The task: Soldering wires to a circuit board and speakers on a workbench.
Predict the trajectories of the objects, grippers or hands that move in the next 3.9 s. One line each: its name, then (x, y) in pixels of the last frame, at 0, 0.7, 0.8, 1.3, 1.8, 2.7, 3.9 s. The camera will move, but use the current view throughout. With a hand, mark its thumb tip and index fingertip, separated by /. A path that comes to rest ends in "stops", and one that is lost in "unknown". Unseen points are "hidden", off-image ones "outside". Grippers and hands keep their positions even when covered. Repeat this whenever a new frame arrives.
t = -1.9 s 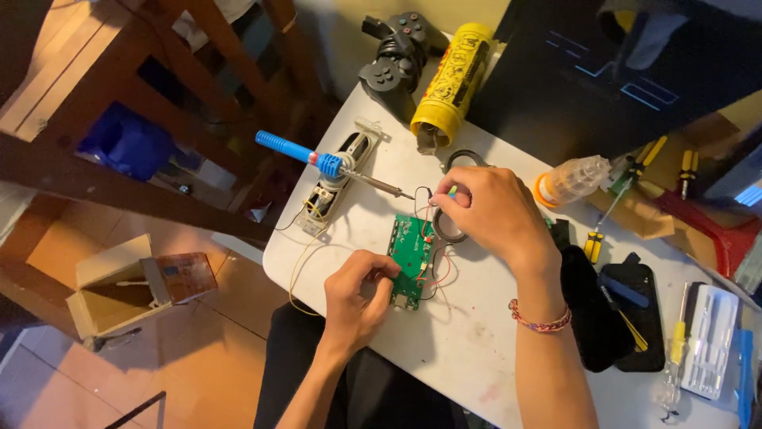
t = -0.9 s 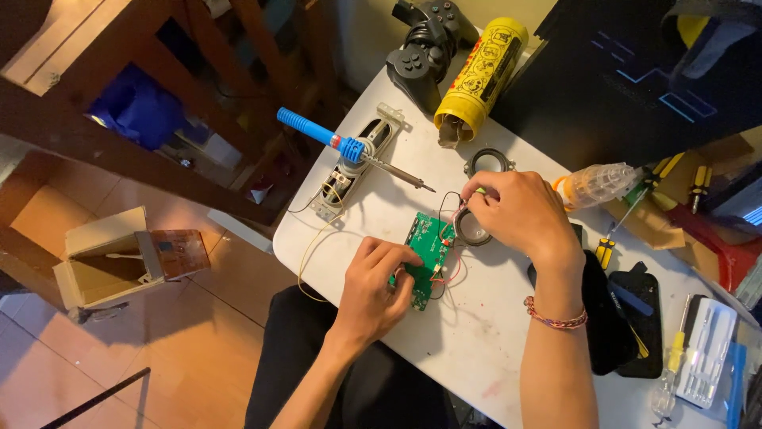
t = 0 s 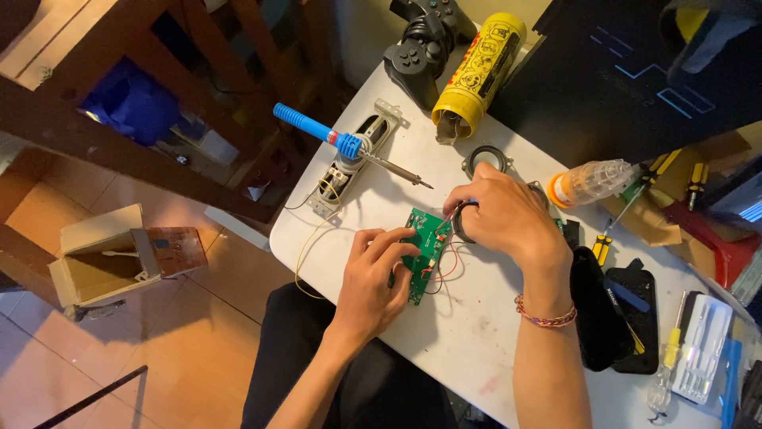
left hand: (396, 263)/(416, 258) (396, 262)/(416, 261) (395, 262)/(415, 261) (398, 262)/(419, 264) (401, 262)/(422, 263) (408, 272)/(412, 264) (418, 286)/(414, 275)
right hand: (477, 207)/(449, 220) (468, 194)/(445, 176) (456, 167)/(455, 162) (450, 167)/(462, 174) (442, 174)/(453, 174) (457, 272)/(458, 277) (443, 274)/(447, 267)

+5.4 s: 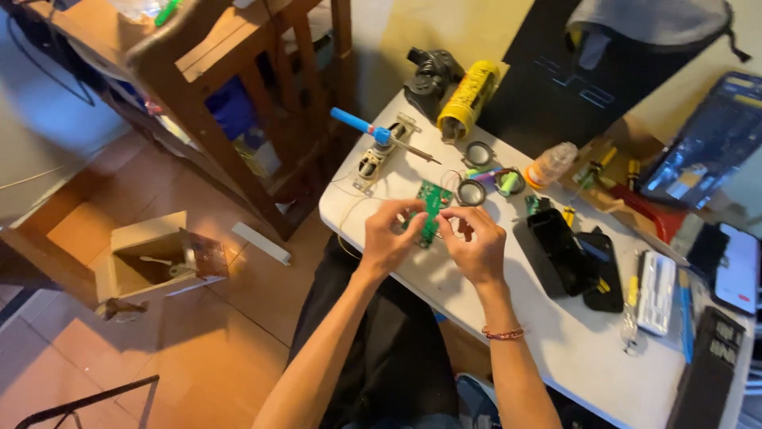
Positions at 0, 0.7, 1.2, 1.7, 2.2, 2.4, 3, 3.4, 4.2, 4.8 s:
blue-handled soldering iron: (381, 136) (377, 130) (392, 124) (460, 211) (476, 237) (487, 232) (485, 202) (475, 176) (477, 219) (484, 244)
thin piece of solder wire: (433, 216) hidden hidden hidden hidden hidden hidden hidden (402, 180) (403, 185)
left hand: (427, 214)/(424, 204) (364, 193)/(373, 196) (369, 202)/(377, 205) (378, 243)/(384, 252) (395, 210)/(396, 217) (413, 208)/(412, 213) (417, 207)/(416, 207) (407, 198)/(408, 200) (395, 184)/(396, 187) (396, 187)/(395, 180)
right hand: (441, 216)/(441, 213) (362, 130)/(365, 121) (384, 126)/(386, 120) (453, 220)/(450, 214) (475, 250)/(473, 245) (488, 249)/(485, 242) (474, 226)/(473, 218) (464, 196)/(461, 191) (494, 234)/(486, 225) (498, 257)/(497, 245)

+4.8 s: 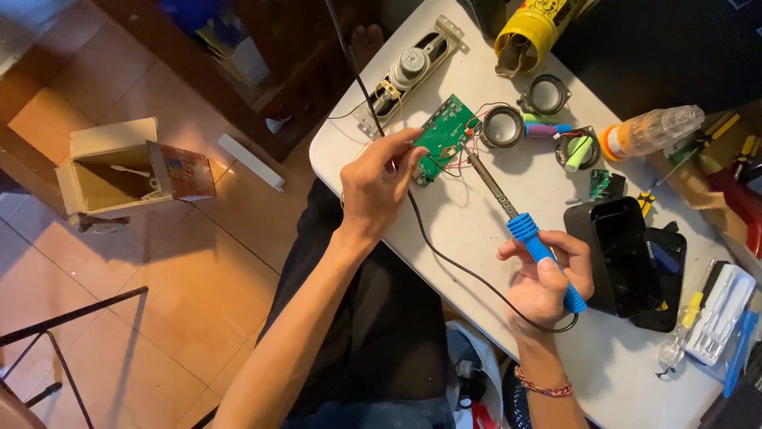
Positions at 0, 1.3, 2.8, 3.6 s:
left hand: (423, 146)/(422, 135) (415, 145)/(414, 144) (424, 143)/(420, 144) (418, 146)/(415, 150)
right hand: (544, 259)/(545, 238) (537, 256)/(538, 237) (524, 259)/(534, 241) (532, 248)/(536, 239)

